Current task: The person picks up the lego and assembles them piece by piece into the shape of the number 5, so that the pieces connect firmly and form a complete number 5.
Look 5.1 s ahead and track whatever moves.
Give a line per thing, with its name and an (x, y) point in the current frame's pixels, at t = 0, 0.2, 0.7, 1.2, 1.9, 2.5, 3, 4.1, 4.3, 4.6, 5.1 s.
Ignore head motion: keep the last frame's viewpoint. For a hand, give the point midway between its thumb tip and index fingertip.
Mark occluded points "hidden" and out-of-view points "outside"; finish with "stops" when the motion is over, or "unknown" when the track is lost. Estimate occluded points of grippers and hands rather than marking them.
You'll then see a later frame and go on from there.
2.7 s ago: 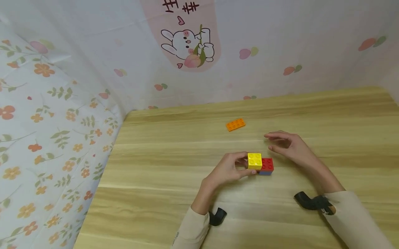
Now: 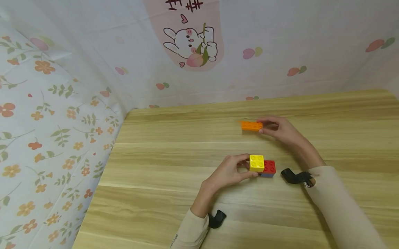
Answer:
orange flat lego plate: (251, 126) (262, 126) (268, 133) (270, 141) (268, 150) (265, 157) stops
left hand: (259, 172) (259, 171) (259, 171) (260, 167) (258, 156) (257, 152) (258, 153) (260, 156) stops
right hand: (261, 126) (270, 127) (279, 135) (282, 143) (282, 153) (279, 160) (278, 162) stops

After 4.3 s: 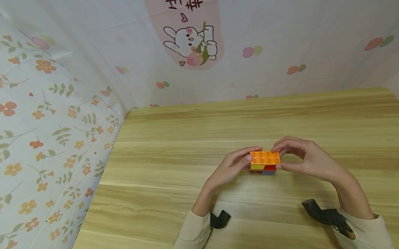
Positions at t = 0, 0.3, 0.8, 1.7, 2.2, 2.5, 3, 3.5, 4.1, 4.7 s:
left hand: (260, 154) (260, 154) (260, 154) (260, 154) (260, 155) (260, 155) (260, 155) (260, 155) (260, 155) (242, 148)
right hand: (279, 161) (278, 161) (278, 161) (278, 161) (278, 162) (278, 161) (278, 161) (277, 161) (277, 161) (287, 159)

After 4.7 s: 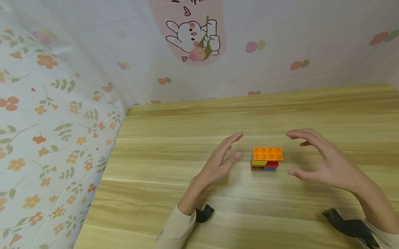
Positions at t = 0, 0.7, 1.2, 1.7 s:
orange flat lego plate: (267, 154) (266, 153) (266, 144) (264, 131)
yellow, red, blue and brown lego stack: (264, 165) (265, 165) (265, 160) (264, 153)
left hand: (245, 143) (257, 168) (257, 160) (257, 151)
right hand: (290, 155) (281, 173) (282, 160) (274, 152)

